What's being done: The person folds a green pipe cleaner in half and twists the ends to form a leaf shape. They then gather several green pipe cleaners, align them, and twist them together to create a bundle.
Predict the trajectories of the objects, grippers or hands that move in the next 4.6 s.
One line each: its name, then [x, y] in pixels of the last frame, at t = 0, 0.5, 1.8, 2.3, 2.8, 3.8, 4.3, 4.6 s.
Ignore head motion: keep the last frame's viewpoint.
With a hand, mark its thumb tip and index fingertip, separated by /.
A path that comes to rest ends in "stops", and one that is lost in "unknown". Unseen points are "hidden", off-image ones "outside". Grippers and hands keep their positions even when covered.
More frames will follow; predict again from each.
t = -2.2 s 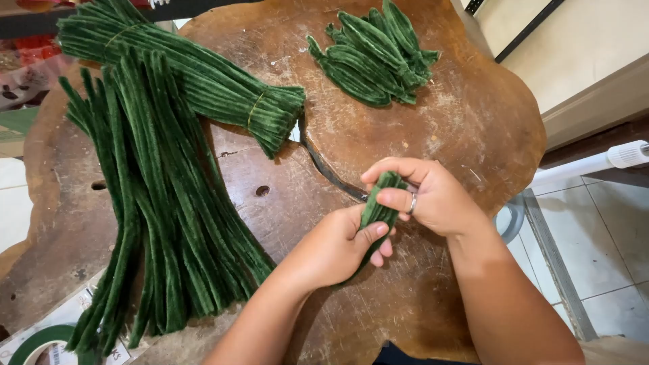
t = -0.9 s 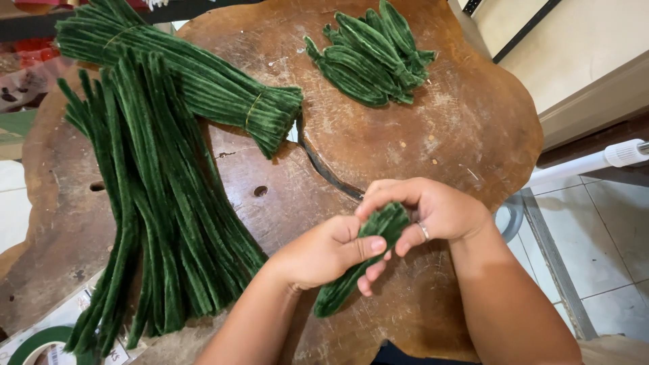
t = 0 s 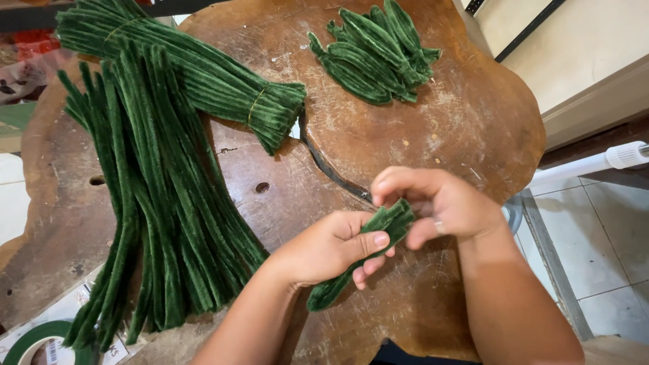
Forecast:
green pipe cleaner leaf: [355, 262] [362, 249] [350, 263] [359, 266] [357, 265] [354, 259] [368, 214] [376, 213]
left hand: [392, 238]/[389, 256] [388, 232]/[383, 251] [385, 223]/[385, 242] [388, 227]/[394, 240] [387, 224]/[398, 237] [380, 219]/[391, 228] [378, 210]/[388, 224] [382, 214]/[391, 233]
right hand: [411, 240]/[377, 196] [382, 215]/[371, 202] [385, 219]/[384, 211] [391, 227]/[383, 200] [389, 222]/[378, 179] [385, 216]/[382, 191] [408, 195]/[399, 181] [410, 191]/[393, 180]

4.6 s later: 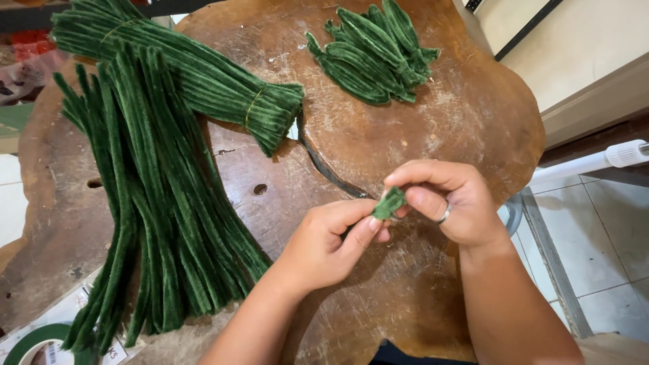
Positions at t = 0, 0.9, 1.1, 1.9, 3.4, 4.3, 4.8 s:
green pipe cleaner leaf: [373, 215] [348, 243] [351, 244] [340, 210] [347, 266] [360, 270] [346, 270]
left hand: [379, 216]/[388, 235] [361, 198]/[374, 215] [368, 198]/[377, 214] [343, 181]/[358, 188] [384, 225]/[387, 244] [387, 243]/[394, 255] [377, 237]/[390, 252]
right hand: [407, 192]/[390, 181] [376, 201]/[375, 191] [377, 197]/[365, 194] [361, 191]/[365, 191] [385, 212]/[384, 225] [390, 220]/[379, 219] [381, 219]/[378, 213]

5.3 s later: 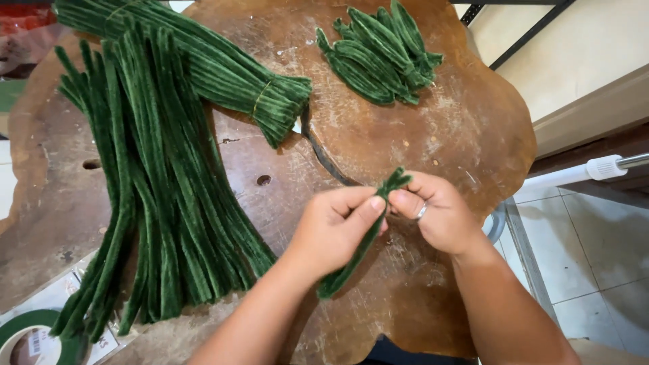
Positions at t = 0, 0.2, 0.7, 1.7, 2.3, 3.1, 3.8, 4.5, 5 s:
green pipe cleaner leaf: [363, 241] [386, 195] [368, 254] [355, 227] [352, 256] [351, 257] [358, 260] [360, 263] [358, 253]
left hand: [378, 199]/[389, 200] [384, 209]/[376, 224] [392, 220]/[407, 226] [367, 192]/[379, 190] [393, 221]/[392, 239] [388, 217]/[393, 229] [396, 226]/[399, 247] [400, 234]/[404, 254] [391, 210]/[395, 231]
right hand: [389, 189]/[388, 205] [387, 195]/[400, 208] [400, 210]/[393, 223] [380, 194]/[378, 210] [396, 218]/[394, 200] [396, 218]/[390, 218] [404, 224]/[400, 210] [405, 233]/[392, 221] [386, 202]/[392, 208]

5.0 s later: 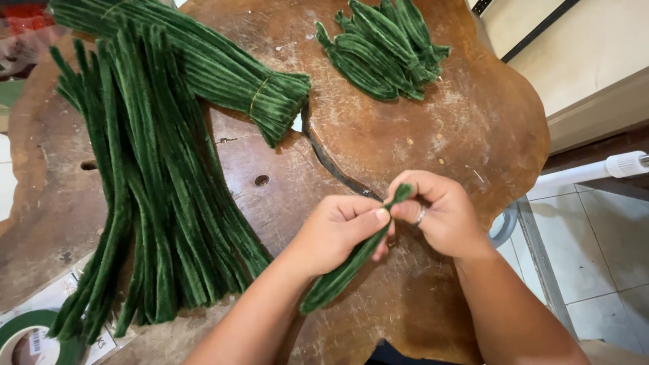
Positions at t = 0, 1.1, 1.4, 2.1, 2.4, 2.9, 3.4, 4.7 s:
green pipe cleaner leaf: [356, 257] [351, 258] [347, 261] [350, 259] [354, 265] [360, 264] [374, 252] [409, 152]
left hand: [390, 213]/[395, 235] [385, 220]/[396, 241] [385, 215]/[392, 238] [383, 221]/[389, 245] [389, 230]/[385, 259] [392, 224]/[398, 254] [382, 212]/[379, 238] [371, 194]/[373, 204]
right hand: [386, 204]/[392, 210] [396, 225]/[382, 207] [392, 218]/[395, 191] [398, 220]/[388, 202] [413, 234]/[389, 219] [409, 225]/[390, 218] [394, 197]/[381, 199] [376, 186]/[381, 176]

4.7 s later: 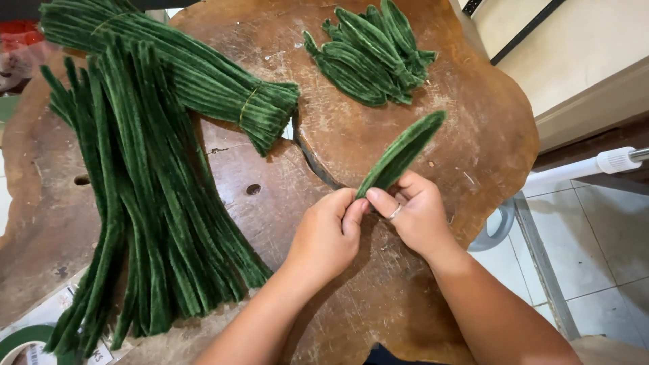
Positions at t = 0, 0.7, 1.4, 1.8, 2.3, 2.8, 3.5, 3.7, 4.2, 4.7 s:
green pipe cleaner leaf: [399, 157] [415, 167] [412, 174] [407, 174] [406, 163] [413, 160] [424, 177] [417, 168] [416, 182] [413, 185]
left hand: [362, 199]/[365, 209] [374, 204]/[375, 226] [380, 210]/[367, 228] [389, 212]/[374, 179] [374, 201]/[377, 197] [381, 209]/[382, 222] [392, 228]/[387, 244] [388, 223]/[381, 238] [389, 222]/[389, 233] [389, 221]/[389, 233]
right hand: [368, 191]/[373, 181] [389, 175]/[374, 171] [412, 159]/[396, 159] [409, 155]/[397, 155] [386, 177]/[369, 165] [391, 209]/[372, 177] [406, 220]/[393, 208] [400, 205]/[384, 186] [427, 178]/[416, 152] [434, 163]/[423, 144]

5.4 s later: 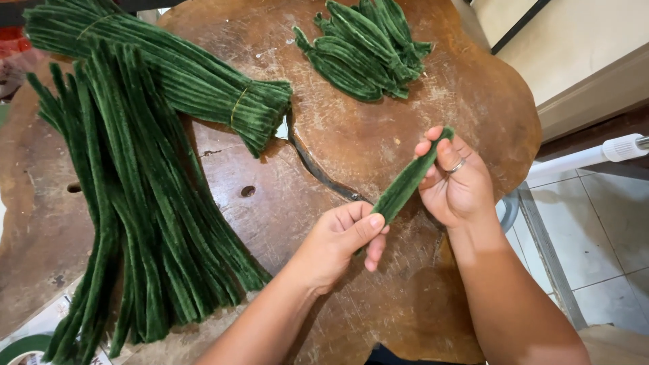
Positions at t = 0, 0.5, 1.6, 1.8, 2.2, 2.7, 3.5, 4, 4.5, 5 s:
green pipe cleaner leaf: [408, 180] [408, 179] [380, 155] [385, 164] [372, 156] [383, 161] [382, 155] [375, 143] [408, 142] [355, 113]
left hand: [383, 216]/[387, 231] [383, 215]/[385, 230] [352, 202]/[353, 218] [360, 206]/[355, 224] [351, 201]/[355, 226] [357, 205]/[358, 227] [367, 207]/[366, 230] [363, 203]/[372, 214] [368, 204]/[372, 226] [339, 185]/[353, 181]
right hand: [443, 143]/[431, 135] [453, 135]/[439, 127] [356, 178]/[363, 188] [379, 159]/[381, 167] [420, 127]/[403, 111] [368, 162]/[350, 163] [365, 184]/[365, 187] [381, 192]/[365, 161] [369, 201]/[359, 196] [422, 129]/[412, 121]

